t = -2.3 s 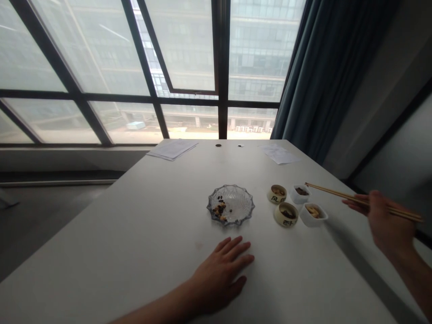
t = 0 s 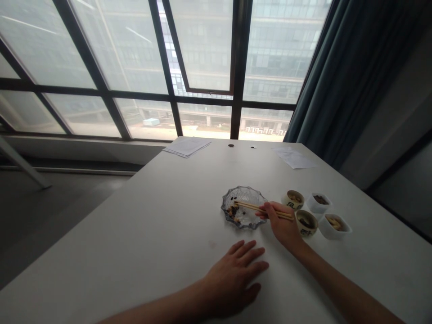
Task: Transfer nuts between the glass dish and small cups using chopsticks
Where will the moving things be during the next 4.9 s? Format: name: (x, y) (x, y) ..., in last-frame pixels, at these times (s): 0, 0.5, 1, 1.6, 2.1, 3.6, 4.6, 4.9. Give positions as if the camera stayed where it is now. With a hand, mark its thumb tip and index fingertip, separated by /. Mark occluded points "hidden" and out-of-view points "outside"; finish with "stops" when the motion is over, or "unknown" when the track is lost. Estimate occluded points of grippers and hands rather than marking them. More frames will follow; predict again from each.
pair of wooden chopsticks: (265, 211) (349, 227) (387, 259) (371, 256) (367, 254) (384, 259) (296, 217) (262, 204)
small dark nut: (236, 202) (281, 194) (304, 211) hidden hidden hidden hidden hidden
left hand: (260, 292)/(271, 268) (254, 289)/(271, 267) (252, 283)/(272, 266) (252, 280)/(270, 265) (252, 279)/(268, 265) (250, 278)/(268, 264) (253, 284)/(271, 268) (256, 289)/(271, 268)
right hand: (265, 202)/(259, 209) (347, 215)/(336, 215) (399, 251)/(377, 250) (386, 251)/(374, 252) (385, 249)/(374, 251) (394, 259)/(391, 256) (305, 208)/(291, 212) (264, 196)/(258, 203)

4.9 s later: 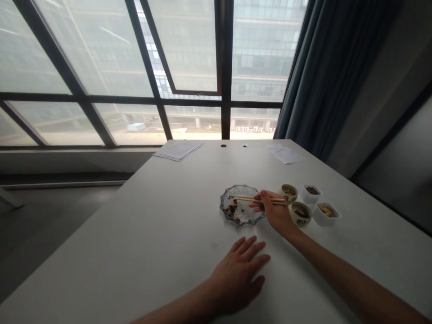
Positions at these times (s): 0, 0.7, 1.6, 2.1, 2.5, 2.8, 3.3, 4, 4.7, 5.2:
pair of wooden chopsticks: (259, 200) (258, 205) (374, 229) (360, 234) (338, 225) (271, 207) (260, 203) (261, 203) (265, 204) (266, 205)
small dark nut: hidden (234, 201) (300, 201) hidden hidden hidden hidden hidden hidden hidden
right hand: (260, 192)/(255, 199) (255, 197)/(250, 205) (389, 219)/(369, 225) (368, 225)/(355, 229) (341, 217)/(327, 217) (270, 205)/(266, 212) (257, 200)/(255, 209) (260, 197)/(258, 203) (264, 198)/(261, 204) (266, 198)/(262, 203)

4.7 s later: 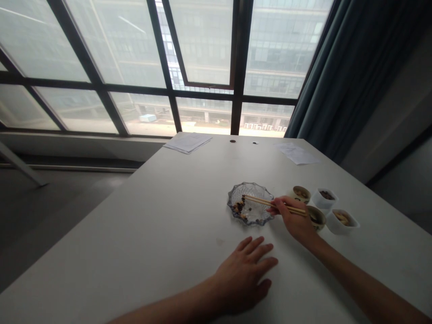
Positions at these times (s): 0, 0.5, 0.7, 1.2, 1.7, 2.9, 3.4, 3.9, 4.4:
pair of wooden chopsticks: (275, 205) (276, 206) (284, 205) (398, 247) (419, 270) (348, 245) (288, 222) (290, 219) (286, 218)
small dark nut: hidden (244, 198) (246, 194) (310, 207) hidden hidden hidden hidden hidden
right hand: (275, 199)/(271, 204) (277, 198)/(272, 203) (287, 196)/(280, 201) (419, 237)/(395, 244) (421, 257)/(406, 258) (355, 238)/(335, 237) (288, 213)/(278, 219) (287, 211)/(282, 217) (285, 209)/(277, 216)

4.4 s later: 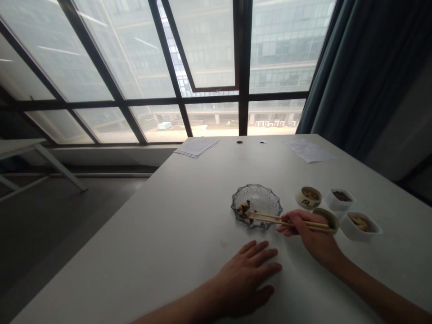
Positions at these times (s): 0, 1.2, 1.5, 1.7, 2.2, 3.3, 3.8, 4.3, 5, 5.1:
pair of wooden chopsticks: (290, 221) (391, 210) (392, 205) (339, 210) (281, 208) (281, 207) hidden hidden (283, 204) (283, 205)
small tan nut: (248, 214) (314, 185) hidden hidden hidden hidden hidden hidden hidden hidden
right hand: (288, 213)/(282, 219) (395, 199)/(382, 204) (395, 193)/(377, 199) (348, 199)/(332, 204) (282, 200)/(276, 206) (282, 198)/(277, 205) unknown

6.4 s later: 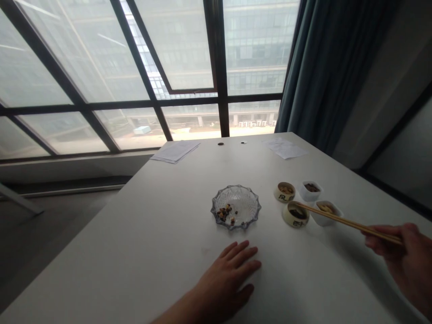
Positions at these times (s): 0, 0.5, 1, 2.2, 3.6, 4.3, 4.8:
pair of wooden chopsticks: hidden (378, 240) (362, 242) (264, 214) (382, 245) (384, 242) (383, 246)
small dark nut: hidden hidden hidden (228, 210) (304, 210) hidden hidden
left hand: (247, 290)/(264, 267) (246, 287)/(264, 267) (246, 288)/(264, 266) (247, 292)/(264, 268) (245, 281)/(262, 265) stops

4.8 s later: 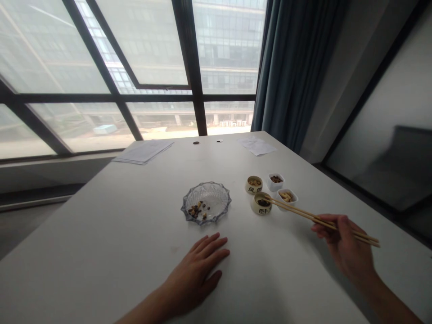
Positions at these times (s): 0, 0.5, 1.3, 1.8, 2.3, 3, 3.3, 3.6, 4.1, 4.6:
pair of wooden chopsticks: (320, 221) (263, 214) (231, 211) (274, 204) (320, 211) (281, 208) (240, 208) (234, 207) (234, 208) (296, 207)
small dark nut: hidden hidden (195, 215) (224, 199) (267, 198) hidden hidden hidden hidden hidden
small dark nut: hidden hidden hidden hidden hidden hidden hidden hidden (200, 208) (241, 192)
left hand: (215, 272)/(231, 255) (219, 278)/(232, 257) (224, 281)/(231, 257) (220, 280)/(231, 257) (215, 271)/(231, 255) (216, 271)/(231, 255) (217, 274)/(232, 257) (219, 278)/(232, 258) (220, 279)/(231, 258) (217, 277)/(232, 257)
right hand: (337, 215)/(321, 218) (272, 204)/(262, 211) (233, 202)/(231, 210) (278, 194)/(271, 200) (329, 203)/(320, 209) (291, 198)/(279, 205) (247, 197)/(242, 206) (238, 199)/(234, 206) (236, 199)/(233, 207) (300, 198)/(289, 203)

